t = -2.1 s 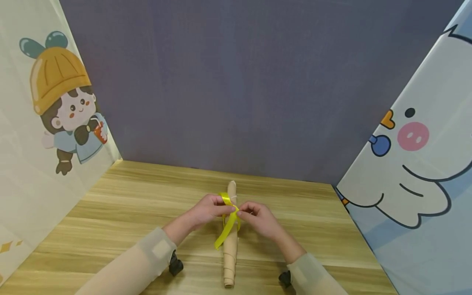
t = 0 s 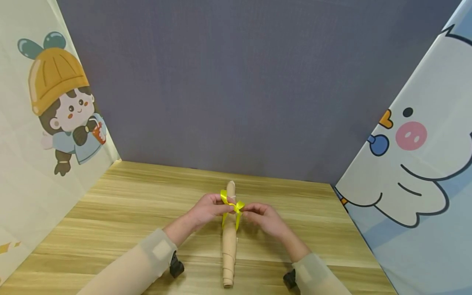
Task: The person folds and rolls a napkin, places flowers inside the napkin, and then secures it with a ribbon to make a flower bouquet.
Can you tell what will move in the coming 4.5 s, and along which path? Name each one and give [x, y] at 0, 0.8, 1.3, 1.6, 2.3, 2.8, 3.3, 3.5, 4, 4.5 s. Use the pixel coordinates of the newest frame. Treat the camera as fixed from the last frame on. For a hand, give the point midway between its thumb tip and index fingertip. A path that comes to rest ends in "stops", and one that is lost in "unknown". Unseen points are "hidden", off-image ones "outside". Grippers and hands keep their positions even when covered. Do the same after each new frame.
yellow satin ribbon: [235, 208] [235, 207] [234, 207] [232, 208] [232, 219] [232, 224] [231, 220] stops
left hand: [235, 208] [235, 208] [235, 208] [229, 207] [213, 212] [208, 217] [203, 218] [205, 211] [217, 210] [223, 217]
right hand: [244, 214] [247, 203] [251, 200] [255, 203] [268, 210] [272, 215] [280, 218] [285, 214] [252, 225] [242, 228]

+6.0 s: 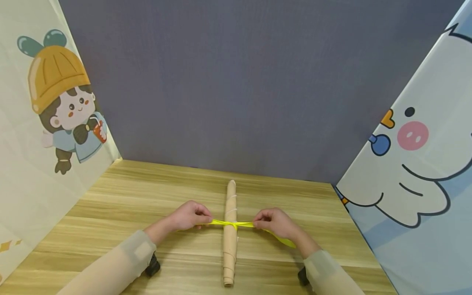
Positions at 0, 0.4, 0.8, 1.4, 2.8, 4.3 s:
left hand: [214, 223] [211, 224] [208, 225] [205, 226] [209, 227] [227, 230]
right hand: [255, 226] [257, 226] [257, 226] [260, 225] [259, 226] [240, 213]

